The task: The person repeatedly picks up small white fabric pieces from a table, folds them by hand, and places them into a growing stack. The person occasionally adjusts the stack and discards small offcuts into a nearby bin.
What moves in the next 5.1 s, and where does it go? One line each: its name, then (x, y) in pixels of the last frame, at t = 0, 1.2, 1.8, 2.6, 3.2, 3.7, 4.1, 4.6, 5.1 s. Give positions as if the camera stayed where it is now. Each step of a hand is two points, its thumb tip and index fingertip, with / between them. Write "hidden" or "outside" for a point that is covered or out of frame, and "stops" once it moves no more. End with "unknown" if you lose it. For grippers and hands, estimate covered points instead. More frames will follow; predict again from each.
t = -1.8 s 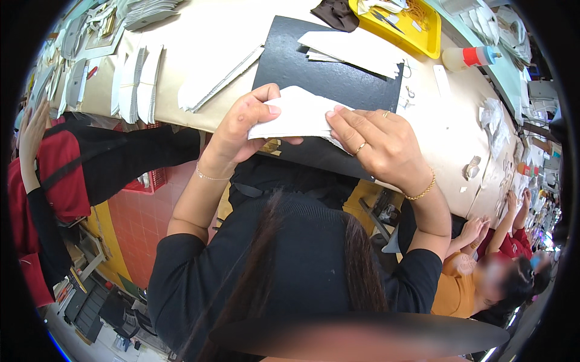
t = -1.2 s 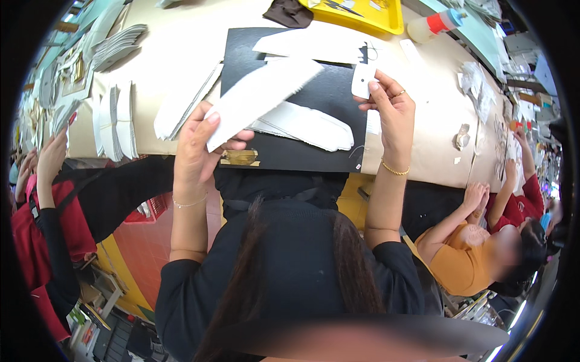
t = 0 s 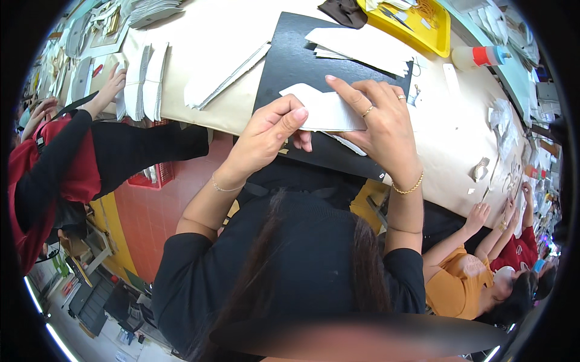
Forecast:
white fabric piece: (331, 112) (306, 119) (327, 125) (340, 73) (320, 154) (227, 55) (223, 64) stops
white backing paper: hidden hidden (371, 109) (381, 37) (487, 33) (422, 28) (330, 33) (359, 43) (359, 43)
white fabric piece: (355, 126) (355, 126) (355, 126) (355, 126) (355, 126) (355, 126) (355, 126) (301, 101) (301, 108)
left hand: (301, 110)/(302, 127) (276, 93)/(314, 108) (335, 126)/(320, 125) (352, 86)/(332, 92) (290, 172)/(295, 170) (216, 64)/(210, 66) (220, 83)/(205, 75) (301, 97)/(298, 93) (278, 159)/(276, 165)
right hand: (336, 128)/(332, 79) (322, 117)/(326, 113) (343, 106)/(338, 86) (365, 41)/(358, 23) (516, 47)/(510, 43) (398, 20)/(409, 7) (321, 45)/(329, 11) (316, 116)/(319, 79) (321, 110)/(320, 73)

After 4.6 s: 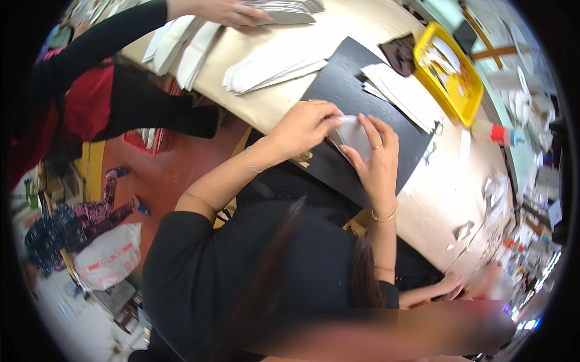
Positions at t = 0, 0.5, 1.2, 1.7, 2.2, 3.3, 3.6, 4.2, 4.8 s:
green-lined waste bin: hidden hidden hidden hidden hidden (255, 109) (248, 122) (241, 142) (232, 162)
left hand: (339, 125)/(336, 120) (297, 173)/(291, 177) (271, 99)/(274, 101) (286, 93)/(286, 98) (289, 89)/(288, 96) (240, 134)/(241, 137) (233, 149)/(234, 150) (230, 172)/(233, 173) (214, 192)/(214, 193)
right hand: (345, 147)/(362, 116) (349, 142)/(362, 109) (292, 160)/(279, 145) (279, 153)/(268, 140) (290, 145)/(280, 129) (259, 184)/(247, 168) (252, 185)/(246, 170) (248, 183)/(235, 169) (226, 191)/(214, 179)

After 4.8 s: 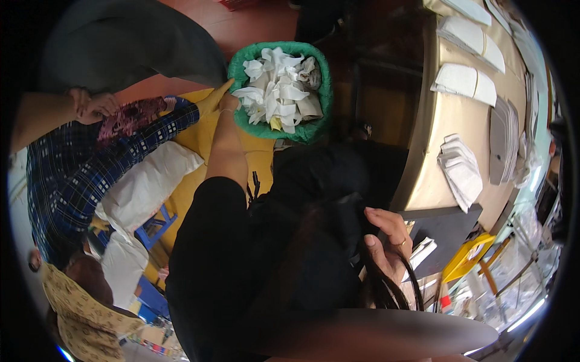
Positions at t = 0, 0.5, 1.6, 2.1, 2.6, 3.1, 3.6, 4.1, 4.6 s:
white fabric piece: hidden hidden (412, 252) (410, 251) (404, 272) (404, 274) (400, 271) (405, 291) (398, 297)
left hand: (234, 96)/(232, 95) (231, 110)/(226, 109) (419, 241)/(428, 235) (417, 249)/(412, 246) (413, 284)/(408, 277) (420, 288)/(408, 283) (398, 284)/(394, 275) (394, 312)/(395, 306) (397, 314)/(398, 309)
right hand: (363, 234)/(369, 216) (352, 235)/(360, 215) (400, 262)/(409, 260) (404, 264)/(414, 263) (408, 283)/(412, 282) (412, 285)/(408, 284) (410, 293)/(411, 292) (407, 326)/(416, 304) (423, 324)/(425, 302)

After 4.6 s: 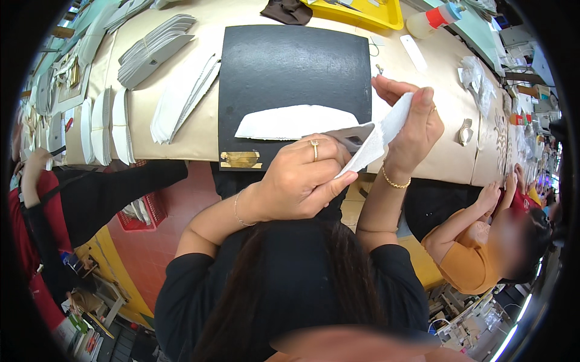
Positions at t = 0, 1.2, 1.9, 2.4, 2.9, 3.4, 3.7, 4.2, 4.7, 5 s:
white fabric piece: (358, 147) (144, 98) (178, 98) stops
white backing paper: (396, 118) (462, 63) (316, 50) (310, 50) stops
white fabric piece: (297, 122) (297, 122) (297, 122) (283, 126) (288, 127) (342, 119) (299, 132) (292, 129) (278, 135) (279, 141)
left hand: (351, 178)/(334, 178) (110, 143)/(120, 118) (246, 136)/(239, 119) (269, 141)/(261, 123) (281, 145)/(269, 123) (279, 139)/(275, 126) (255, 122)/(274, 131) (261, 136)/(266, 150) (272, 142)/(287, 151) (282, 149)/(294, 157)
right hand: (431, 90)/(387, 83) (494, 51)/(477, 34) (263, 84)/(264, 51) (291, 142)/(285, 108) (293, 139)/(293, 111) (317, 139)/(341, 100) (307, 153)/(303, 111) (302, 153)/(299, 112) (288, 154)/(290, 134) (290, 157)/(290, 140)

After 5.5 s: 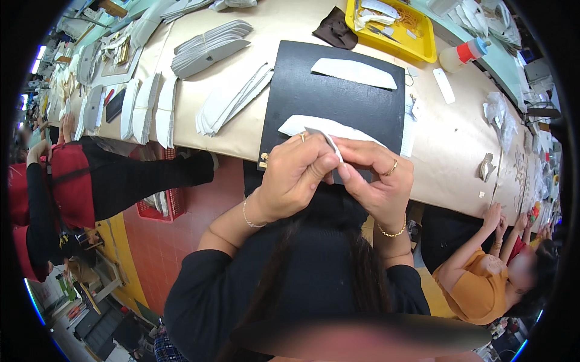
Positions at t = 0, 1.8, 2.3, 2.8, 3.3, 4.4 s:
white fabric piece: (330, 145) (369, 170) (356, 175) (381, 173) (406, 177) (355, 161)
white backing paper: hidden (393, 167) (374, 182) (415, 155) (438, 156) hidden
left hand: (336, 156)/(332, 167) (341, 174)/(337, 186) (349, 183)/(350, 177) (374, 191)/(359, 185) (396, 200)/(378, 197) (346, 177)/(342, 167)
right hand: (334, 164)/(337, 150) (415, 172)/(402, 185) (397, 239)/(382, 181) (451, 147)/(406, 148) (474, 139)/(446, 150) (317, 204)/(326, 131)

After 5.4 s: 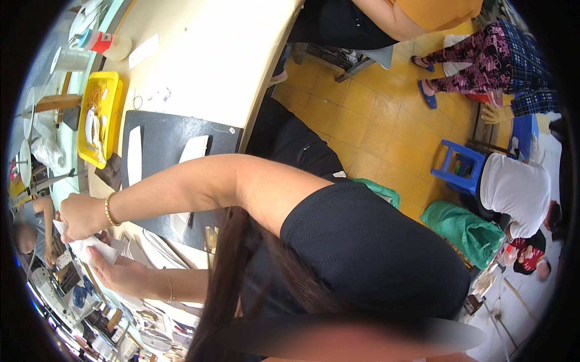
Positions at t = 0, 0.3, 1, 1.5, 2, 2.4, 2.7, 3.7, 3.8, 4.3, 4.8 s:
white fabric piece: (95, 251) (121, 256) (139, 252) (178, 277) (167, 258) stops
white backing paper: (62, 230) (67, 205) (85, 159) (113, 158) (140, 158) stops
white fabric piece: (193, 154) (193, 154) (193, 154) (193, 154) (193, 154) (193, 154) (221, 169) (205, 190) (201, 194) (205, 175) (197, 174)
left hand: (88, 248)/(91, 241) (120, 286)/(117, 267) (155, 278)/(141, 282) (182, 300)/(184, 309) (187, 280)/(183, 283) (194, 214)/(174, 221) (206, 206)/(189, 213) (179, 241)/(191, 237) (173, 248)/(185, 242) (168, 246)/(171, 238) (158, 252)/(163, 247)
right hand: (72, 242)/(81, 232) (53, 200)/(52, 186) (93, 162)/(82, 158) (124, 192)/(100, 190) (148, 219)/(125, 222) (192, 189)/(176, 184) (214, 200)/(179, 190) (194, 219)/(153, 220) (189, 234)/(149, 230) (168, 243)/(157, 240) (170, 246)/(154, 243)

